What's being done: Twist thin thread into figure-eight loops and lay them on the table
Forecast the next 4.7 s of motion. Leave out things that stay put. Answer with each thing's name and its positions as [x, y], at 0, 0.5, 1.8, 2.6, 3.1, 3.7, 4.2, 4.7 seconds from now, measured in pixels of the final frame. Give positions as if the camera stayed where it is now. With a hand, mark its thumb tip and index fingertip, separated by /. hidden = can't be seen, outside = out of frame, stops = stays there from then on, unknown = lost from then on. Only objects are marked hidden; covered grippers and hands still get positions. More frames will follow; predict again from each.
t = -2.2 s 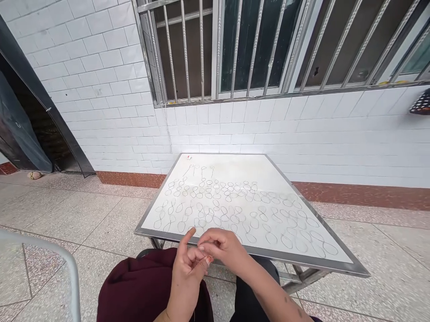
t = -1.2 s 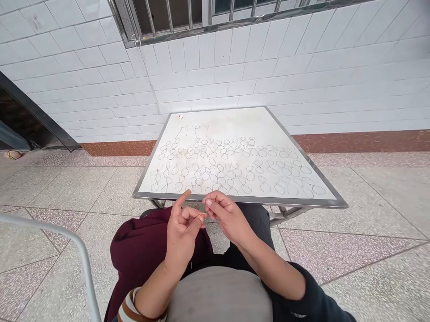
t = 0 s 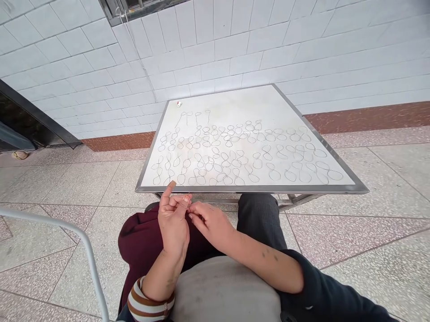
thin wire loop with a stem: [189, 207] [182, 206] [196, 208] [191, 215] [200, 211] [204, 208] stops
left hand: [187, 197]/[172, 183] [176, 190]/[161, 178] [195, 195]/[181, 178] [189, 197]/[176, 183] [199, 204]/[190, 187] [202, 202]/[191, 184] [201, 200]/[194, 185] [203, 201]/[196, 185]
right hand: [192, 216]/[188, 217] [191, 218]/[190, 224] [198, 212]/[197, 215] [197, 216]/[196, 219] [205, 199]/[203, 195] [206, 199]/[207, 200] [208, 196]/[207, 198] [210, 198]/[207, 198]

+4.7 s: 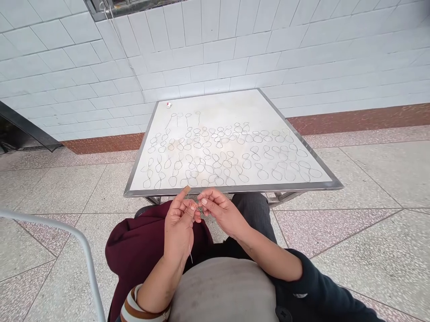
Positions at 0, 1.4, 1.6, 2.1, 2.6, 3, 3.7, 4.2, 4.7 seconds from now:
thin wire loop with a stem: [196, 210] [204, 213] [204, 212] [203, 210] [202, 212] [201, 213] [202, 215] [202, 214] [197, 211]
left hand: [196, 204]/[188, 188] [204, 209]/[192, 190] [203, 208]/[193, 190] [203, 208]/[193, 191] [202, 208]/[192, 191] [203, 211]/[190, 190] [206, 214]/[189, 190] [206, 214]/[189, 191] [196, 208]/[179, 189]

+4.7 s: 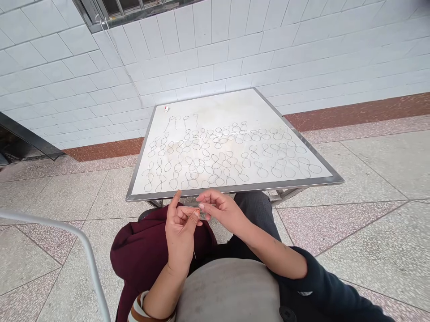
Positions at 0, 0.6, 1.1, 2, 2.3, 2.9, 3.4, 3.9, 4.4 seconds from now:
thin wire loop with a stem: [198, 213] [199, 217] [199, 215] [190, 221] [195, 207] [194, 205] [196, 200] [193, 205] [192, 206]
left hand: [198, 210]/[180, 191] [200, 211]/[188, 193] [198, 209]/[189, 193] [190, 205]/[180, 187] [191, 206]/[178, 189] [184, 207]/[174, 191] [186, 202]/[179, 189] [187, 201]/[179, 190] [184, 197]/[177, 187]
right hand: [200, 205]/[198, 203] [201, 207]/[200, 206] [201, 204]/[201, 202] [192, 217]/[193, 219] [203, 206]/[197, 209] [204, 207]/[194, 208] [210, 202]/[198, 201] [206, 206]/[198, 205] [203, 209]/[197, 206]

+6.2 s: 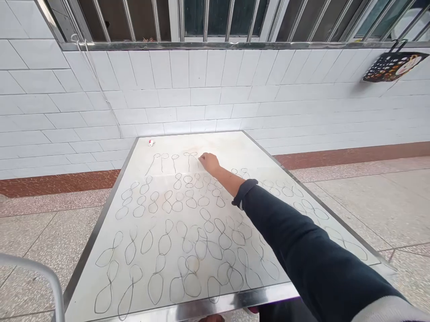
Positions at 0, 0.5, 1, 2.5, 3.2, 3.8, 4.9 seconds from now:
thin wire loop with a stem: [196, 157] [199, 162] [199, 162] [182, 253] [189, 320] outside hidden
right hand: [198, 160]/[199, 162] outside [231, 223]/[225, 226] [191, 238]/[188, 240] [200, 282]/[191, 284] outside outside

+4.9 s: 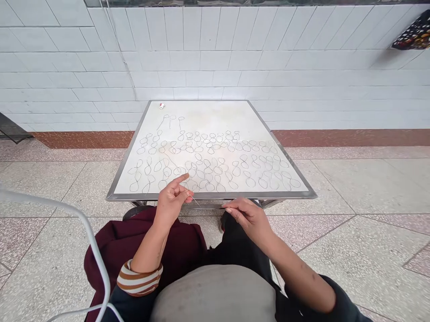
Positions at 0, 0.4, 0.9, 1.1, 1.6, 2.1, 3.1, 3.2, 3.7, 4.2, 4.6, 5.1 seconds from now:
thin wire loop with a stem: [205, 207] [198, 206] [197, 210] [195, 208] [196, 204] [191, 181] [192, 121] stops
thin wire loop with a stem: hidden hidden hidden hidden hidden hidden hidden hidden hidden [173, 158] [175, 129] [180, 159]
left hand: [191, 191]/[187, 176] [197, 195]/[195, 178] [194, 196]/[192, 181] [192, 195]/[190, 181] [191, 190]/[183, 173] [185, 177]/[180, 170] unknown
right hand: [227, 213]/[221, 212] [200, 212]/[197, 216] [197, 216]/[199, 221] [197, 221]/[199, 225] [201, 216]/[198, 219] [195, 180]/[194, 185] [191, 128]/[194, 125] [192, 129]/[194, 126] [180, 159]/[177, 161] [180, 161]/[177, 165] [178, 138]/[179, 139] [177, 156]/[180, 156]

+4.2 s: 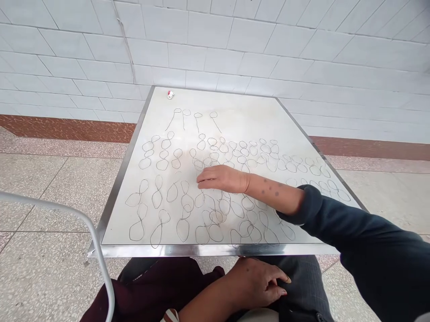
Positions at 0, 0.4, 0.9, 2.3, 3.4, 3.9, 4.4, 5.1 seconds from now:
thin wire loop with a stem: [198, 182] [218, 141] [238, 212] [252, 236] [224, 117] stops
left hand: [289, 298]/[292, 283] [232, 229]/[222, 212] [238, 221]/[211, 192] [243, 223]/[228, 194] unknown
right hand: [206, 183]/[201, 190] [218, 157]/[218, 157] [229, 201]/[229, 197] [245, 235]/[243, 230] [229, 125]/[231, 126] [227, 124]/[229, 125] [275, 169]/[267, 172] [285, 273]/[276, 267]

